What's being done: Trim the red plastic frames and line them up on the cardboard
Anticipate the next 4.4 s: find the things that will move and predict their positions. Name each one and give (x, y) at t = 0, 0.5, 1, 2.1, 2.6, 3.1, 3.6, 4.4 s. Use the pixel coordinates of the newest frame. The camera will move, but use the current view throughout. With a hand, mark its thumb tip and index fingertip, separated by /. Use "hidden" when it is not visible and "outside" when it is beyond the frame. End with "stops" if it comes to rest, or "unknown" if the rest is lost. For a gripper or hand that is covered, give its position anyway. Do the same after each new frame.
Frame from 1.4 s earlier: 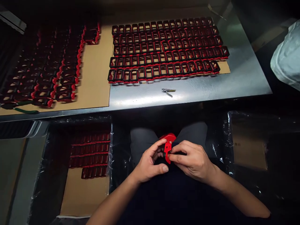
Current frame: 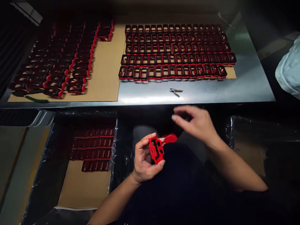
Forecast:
red and black plastic frame: (156, 150) (159, 157) (176, 160) (169, 160) (157, 158) (165, 161) (168, 164) (164, 152)
metal nail clipper: (176, 92) (179, 125) (186, 163) (180, 157) (173, 91) stops
left hand: (165, 163)/(150, 141) (167, 171)/(155, 146) (179, 176)/(176, 146) (175, 179)/(167, 147) (165, 173)/(151, 149) (170, 170)/(164, 157) (174, 176)/(169, 158) (168, 170)/(161, 138)
right hand: (173, 117)/(174, 110) (182, 127)/(178, 120) (186, 170)/(183, 171) (184, 164)/(179, 164) (178, 110)/(176, 108) (169, 157)/(168, 162) (175, 161)/(173, 171) (176, 154)/(169, 154)

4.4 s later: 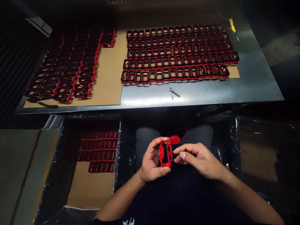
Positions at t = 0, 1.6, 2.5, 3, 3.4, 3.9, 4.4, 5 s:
red and black plastic frame: (165, 154) hidden hidden hidden (85, 169) stops
red and black plastic frame: (225, 71) (225, 71) (225, 68) (191, 124) (182, 141) (178, 148) (176, 148) (187, 140)
red and black plastic frame: (217, 72) (217, 72) (215, 69) (182, 129) (170, 141) (162, 145) (162, 146) (170, 138)
right hand: (177, 156)/(171, 156) (161, 147)/(160, 145) (213, 82)/(215, 72) (187, 130)/(186, 127) (173, 155)/(176, 128) (170, 161)/(172, 136) (168, 163)/(170, 135) (189, 135)/(181, 135)

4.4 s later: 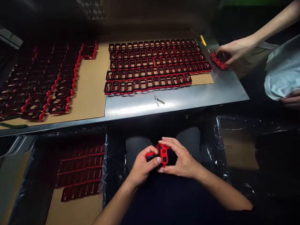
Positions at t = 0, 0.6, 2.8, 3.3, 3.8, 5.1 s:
red and black plastic frame: (164, 155) (175, 149) (171, 175) (172, 153) (172, 140) hidden
red and black plastic frame: (151, 156) (158, 148) hidden hidden (165, 144) hidden
left hand: (162, 157)/(156, 156) (169, 147)/(163, 142) unknown
right hand: (159, 172)/(159, 142) (176, 140)/(168, 141) (161, 156)/(163, 162) unknown

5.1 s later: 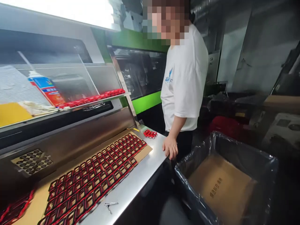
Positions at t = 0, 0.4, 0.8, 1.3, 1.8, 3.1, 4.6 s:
left hand: (179, 161)/(175, 158) (157, 183)/(152, 174) outside outside outside outside outside

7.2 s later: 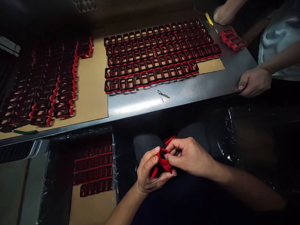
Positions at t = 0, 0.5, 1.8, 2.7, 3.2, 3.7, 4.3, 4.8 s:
red and black plastic frame: (165, 160) (166, 150) (168, 152) (157, 151) (76, 202) hidden hidden (67, 198)
red and black plastic frame: (155, 171) (158, 158) (159, 159) (151, 159) (109, 177) (76, 191) (190, 125) (178, 137)
left hand: (173, 173)/(157, 156) (175, 164)/(157, 138) (176, 167)/(159, 141) (169, 165)/(152, 141) (73, 198)/(74, 201) (74, 173)/(81, 171) (184, 127)/(186, 113) (174, 145)/(174, 121)
right hand: (168, 154)/(165, 157) (177, 153)/(173, 158) (176, 161)/(173, 158) (176, 156)/(172, 153) (164, 152)/(165, 147) (156, 156)/(157, 154) (187, 139)/(189, 131) (173, 150)/(176, 141)

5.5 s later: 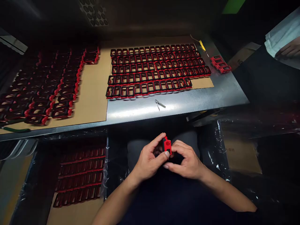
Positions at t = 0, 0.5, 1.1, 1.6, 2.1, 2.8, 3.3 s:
red and black plastic frame: (167, 147) (163, 149) (162, 151) (162, 152) (166, 150) (169, 157) (165, 156)
left hand: (168, 153)/(166, 134) (163, 156)/(161, 134) (166, 159)/(157, 136) (166, 159)/(152, 137) (166, 155)/(152, 140) (178, 168)/(149, 140) (170, 166)/(164, 142)
right hand: (167, 163)/(167, 155) (170, 148)/(167, 154) (167, 160)/(164, 159) (166, 162)/(162, 146) (165, 157)/(164, 144) (175, 154)/(168, 148) (166, 159)/(163, 151)

